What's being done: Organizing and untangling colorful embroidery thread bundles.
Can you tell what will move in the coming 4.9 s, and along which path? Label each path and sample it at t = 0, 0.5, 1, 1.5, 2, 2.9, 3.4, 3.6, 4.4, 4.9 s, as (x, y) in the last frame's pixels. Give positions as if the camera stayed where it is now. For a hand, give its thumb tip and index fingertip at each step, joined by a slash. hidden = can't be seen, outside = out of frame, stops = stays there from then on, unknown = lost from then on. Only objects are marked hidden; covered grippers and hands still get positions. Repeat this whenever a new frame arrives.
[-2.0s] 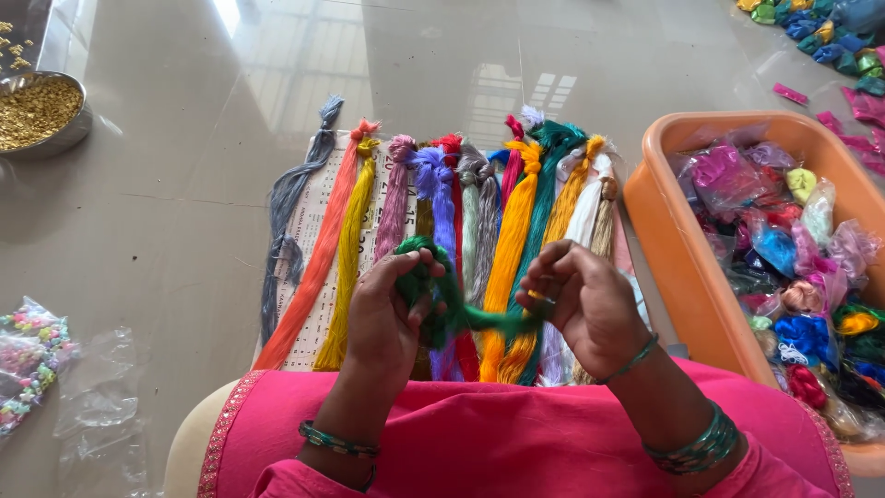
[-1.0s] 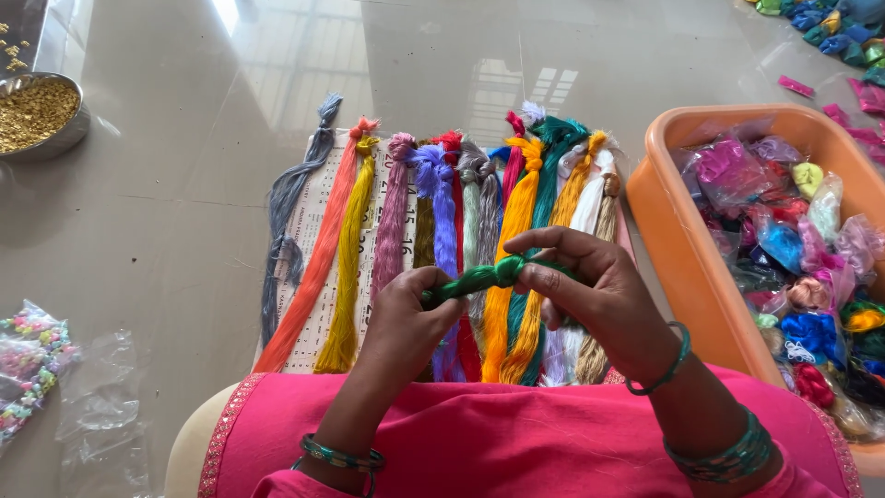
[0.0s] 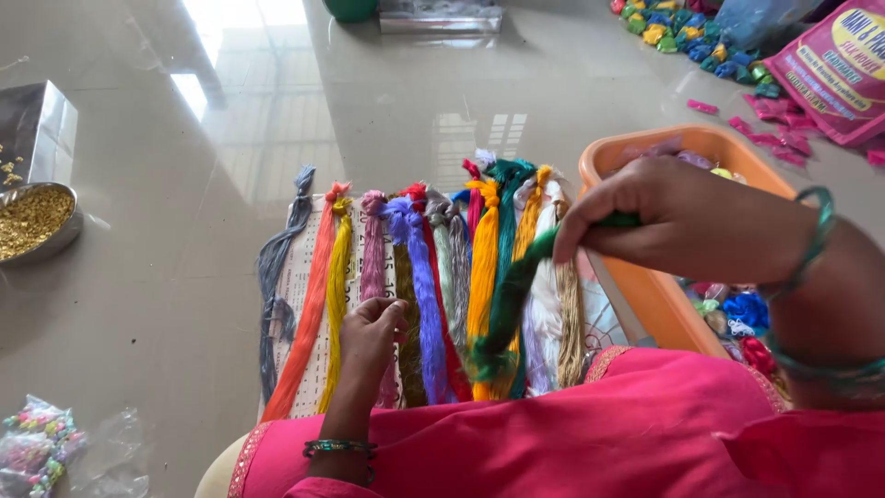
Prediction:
green embroidery thread bundle: (512, 293) (532, 283) (458, 310) (528, 254) (509, 257) (456, 276) (425, 290) (450, 279) (439, 299) (439, 305)
left hand: (400, 304)/(406, 305) (403, 305)/(408, 306) (492, 327)/(472, 269) (436, 334)/(441, 326) (403, 317)/(424, 309) (344, 296)/(355, 290) (374, 293)/(391, 283) (339, 287)/(357, 278) (420, 290)/(422, 277) (402, 287)/(384, 250)
right hand: (580, 250)/(567, 269) (607, 229)/(587, 253) (484, 312)/(464, 316) (666, 181)/(653, 193) (635, 203)/(621, 205) (564, 245)/(576, 280) (450, 289)/(433, 290) (468, 267)/(454, 277) (456, 284)/(442, 287) (463, 273)/(449, 307)

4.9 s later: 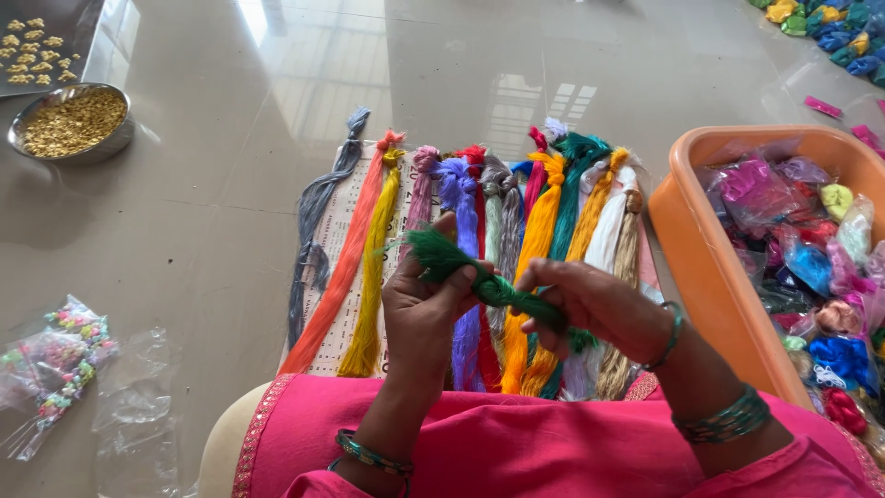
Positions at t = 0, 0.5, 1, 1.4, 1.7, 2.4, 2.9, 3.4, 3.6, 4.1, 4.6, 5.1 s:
green embroidery thread bundle: (509, 296) (508, 294) (482, 272) (482, 261) (482, 274) (486, 283) (467, 287) (506, 306) (503, 307) (501, 283) (474, 269) (494, 252)
left hand: (471, 269)/(454, 222) (447, 263)/(430, 216) (346, 237)/(334, 206) (343, 244)/(332, 214) (338, 244)/(328, 217) (354, 247)/(343, 218) (440, 259)/(436, 225) (355, 232)/(319, 232) (456, 275)/(439, 212) (477, 282)/(487, 269) (373, 235)/(389, 238) (369, 237)/(386, 242)
right hand: (542, 263)/(517, 299) (564, 268)/(537, 297) (625, 314)/(608, 312) (649, 275)/(621, 248) (654, 263)/(624, 241) (654, 250)/(628, 273) (476, 315)/(466, 255) (514, 273)/(498, 265) (512, 277)/(495, 270) (510, 301)/(501, 273) (526, 317)/(529, 308) (602, 270)/(600, 256)

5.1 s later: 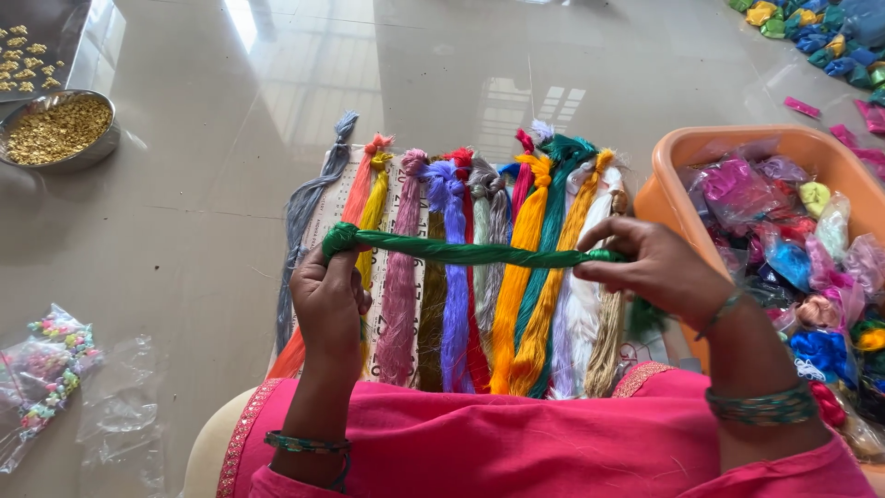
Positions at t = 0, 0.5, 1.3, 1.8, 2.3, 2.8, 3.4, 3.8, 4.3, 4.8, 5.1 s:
green embroidery thread bundle: (473, 255) (486, 260) (484, 320) (508, 278) (512, 288) (511, 288) (500, 292) (497, 289) (485, 300) (488, 315) (481, 310)
left hand: (347, 242)/(364, 247) (362, 260)/(375, 261) (392, 313)/(400, 304) (490, 298)/(496, 305) (482, 296)/(496, 303) (486, 303)/(496, 299) (508, 332)/(486, 260) (490, 300)/(496, 288) (479, 301)/(485, 283) (480, 305)/(488, 297) (470, 295)/(482, 291)
right hand: (582, 270)/(581, 256) (635, 237)/(621, 228) (581, 270)/(557, 255) (559, 259)/(531, 257) (595, 214)/(563, 217) (514, 306)/(495, 280) (517, 304)/(498, 278) (510, 304)/(497, 277) (507, 330)/(490, 285) (508, 317)/(490, 295) (497, 321)/(495, 301)

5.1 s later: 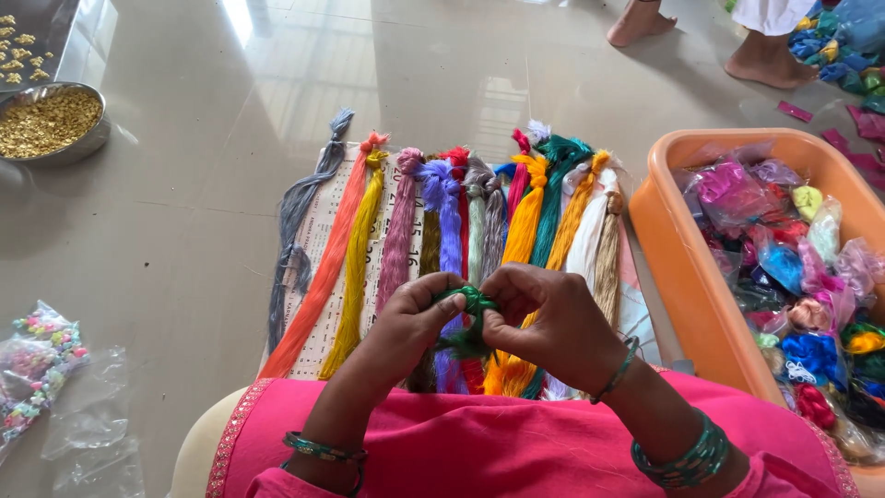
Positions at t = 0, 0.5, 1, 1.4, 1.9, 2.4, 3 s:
green embroidery thread bundle: (470, 311) (464, 298) (464, 310) (444, 357) (443, 357) (445, 358) (461, 361)
left hand: (460, 297)/(471, 293) (473, 302)/(461, 275) (470, 311)/(460, 304) (463, 312)/(455, 314) (461, 316)/(451, 319) (462, 310)/(458, 312) (466, 340)/(466, 346)
right hand: (485, 321)/(484, 302) (480, 312)/(488, 293) (462, 329)/(473, 300) (458, 342)/(457, 301) (464, 344)/(468, 314) (469, 346)/(479, 327) (483, 349)/(485, 336)

